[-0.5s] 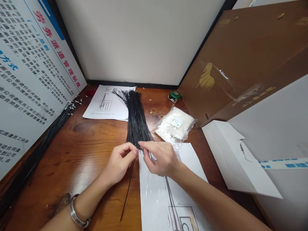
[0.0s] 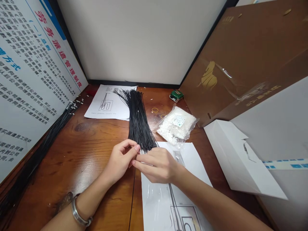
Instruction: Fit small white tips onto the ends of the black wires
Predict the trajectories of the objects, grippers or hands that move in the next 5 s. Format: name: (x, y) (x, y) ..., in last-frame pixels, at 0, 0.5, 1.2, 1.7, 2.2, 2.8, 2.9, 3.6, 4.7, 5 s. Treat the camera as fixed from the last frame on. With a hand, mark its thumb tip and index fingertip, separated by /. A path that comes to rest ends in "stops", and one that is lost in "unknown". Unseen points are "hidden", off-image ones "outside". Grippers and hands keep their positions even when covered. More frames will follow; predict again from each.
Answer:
black wire: (133, 191) (142, 189) (129, 191) (128, 191) (130, 191) (123, 192) (123, 192) (134, 193) (121, 196) (122, 195)
left hand: (140, 144)/(137, 151) (139, 148)/(137, 158) (139, 144)/(140, 146) (141, 147)/(145, 151) (142, 148)/(145, 153) (144, 149)/(143, 152) (144, 149)/(144, 152) (144, 151)/(145, 154) (141, 147)/(143, 146) (143, 148)/(143, 149)
right hand: (141, 161)/(134, 164) (149, 152)/(138, 148) (146, 147)/(141, 140) (144, 145)/(140, 141) (148, 137)/(147, 140) (148, 137)/(147, 140) (149, 136)/(147, 139) (145, 140)/(144, 143) (173, 149)/(173, 153) (149, 144)/(151, 148)

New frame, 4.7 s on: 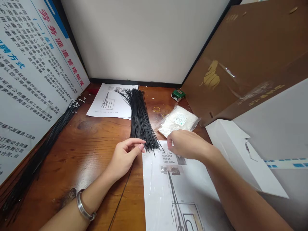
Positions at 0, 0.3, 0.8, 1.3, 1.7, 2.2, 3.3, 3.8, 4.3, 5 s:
right hand: (175, 147)/(174, 150) (152, 141)/(153, 146) (146, 144)/(148, 147) (145, 144)/(146, 145) (146, 139)/(141, 143) (149, 136)/(140, 139) (145, 142)/(145, 145) (147, 142)/(147, 147) (147, 142)/(145, 146) (145, 142)/(146, 145)

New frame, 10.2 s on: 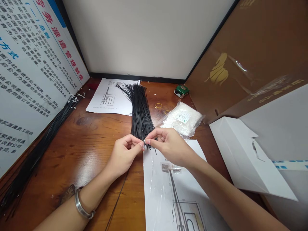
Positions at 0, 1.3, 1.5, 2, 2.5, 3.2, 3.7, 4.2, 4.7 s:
black wire: (123, 186) (123, 187) (124, 186) (126, 187) (126, 187) (125, 187) (125, 187) (134, 188) (129, 188)
left hand: (144, 142)/(143, 147) (145, 143)/(144, 145) (145, 143)/(144, 145) (143, 141)/(143, 145) (143, 140)/(144, 144) (143, 140)/(143, 143) (144, 141)/(145, 144) (147, 144)/(149, 149) (147, 145)/(149, 151)

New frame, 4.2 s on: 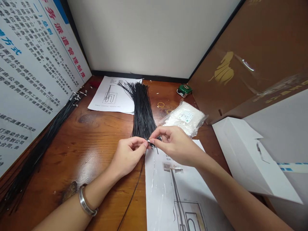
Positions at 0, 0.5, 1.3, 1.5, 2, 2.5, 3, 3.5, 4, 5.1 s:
black wire: (136, 186) (131, 186) (131, 186) (136, 185) (77, 171) hidden hidden hidden hidden hidden
small white tip: (149, 141) (148, 142) (148, 138) (168, 117) hidden hidden hidden hidden hidden hidden
small white tip: hidden hidden hidden hidden hidden hidden hidden hidden (146, 148) (142, 196)
left hand: (149, 143)/(151, 148) (150, 144)/(151, 149) (148, 141)/(150, 144) (150, 147)/(155, 141) (89, 111)/(101, 111) (53, 120)/(75, 114) (131, 140)/(135, 139) (135, 137)/(134, 142) (144, 143)/(142, 151) (143, 133)/(143, 142)
right hand: (152, 141)/(152, 145) (153, 142)/(153, 147) (154, 137)/(152, 141) (172, 119)/(169, 121) (177, 134)/(177, 138) (181, 149)/(183, 153) (169, 137)/(169, 142) (164, 138)/(161, 143) (152, 147)/(147, 153) (146, 196)/(140, 205)

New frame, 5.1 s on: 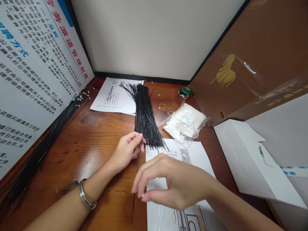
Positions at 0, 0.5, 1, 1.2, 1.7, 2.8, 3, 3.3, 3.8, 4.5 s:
black wire: (135, 187) (123, 188) (128, 189) (128, 189) (129, 187) (141, 186) (136, 186) (128, 186) stops
small white tip: (143, 196) (148, 169) (151, 148) (149, 150) (145, 148) (148, 135) (148, 135) (148, 135) (149, 139) (149, 138)
left hand: (145, 133)/(144, 143) (145, 136)/(144, 138) (148, 147)/(146, 149) (141, 138)/(144, 142) (144, 136)/(147, 142) (147, 138)/(150, 142) (147, 138)/(148, 143) (147, 137)/(148, 143) (148, 139)/(150, 144) (149, 141)/(153, 146)
right hand: (147, 196)/(141, 204) outside (157, 145)/(153, 149) (154, 151)/(150, 156) (150, 149)/(144, 153) (150, 136)/(145, 135) (150, 137)/(144, 136) (150, 136)/(145, 136) (150, 139)/(151, 139) (151, 138)/(151, 142)

